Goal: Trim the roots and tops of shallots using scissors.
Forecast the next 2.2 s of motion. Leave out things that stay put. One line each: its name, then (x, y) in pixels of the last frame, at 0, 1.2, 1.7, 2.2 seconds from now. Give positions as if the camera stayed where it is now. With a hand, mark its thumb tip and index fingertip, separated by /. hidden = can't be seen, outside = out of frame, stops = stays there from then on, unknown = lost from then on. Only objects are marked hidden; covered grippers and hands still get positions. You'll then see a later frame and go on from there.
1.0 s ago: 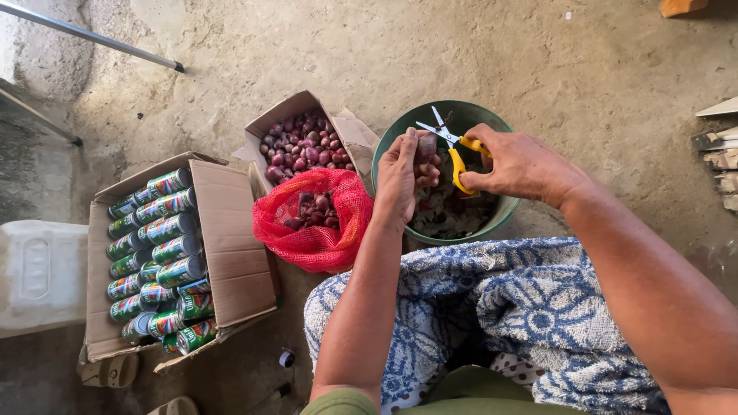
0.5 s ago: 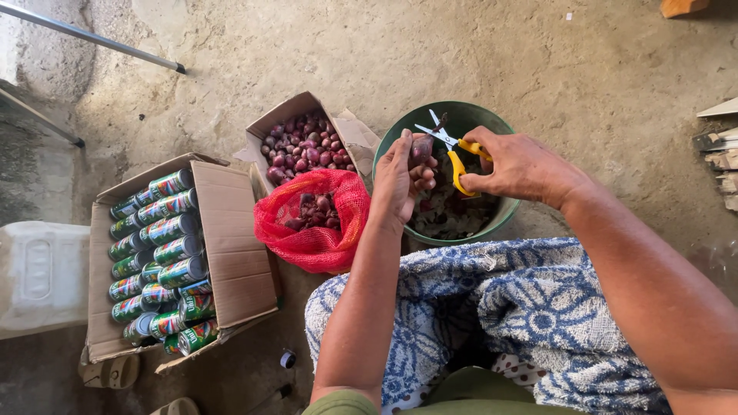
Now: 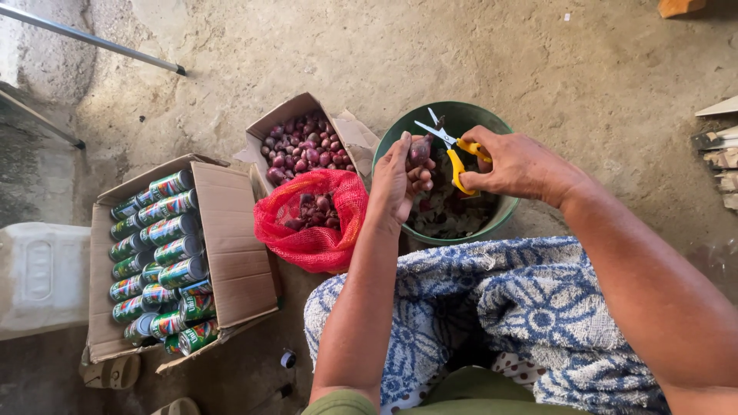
purple shallot: (419, 151) (417, 147) (413, 127) (415, 126)
left hand: (405, 136)/(421, 141) (404, 136)/(423, 131) (399, 137)/(399, 118) (405, 144)/(402, 114)

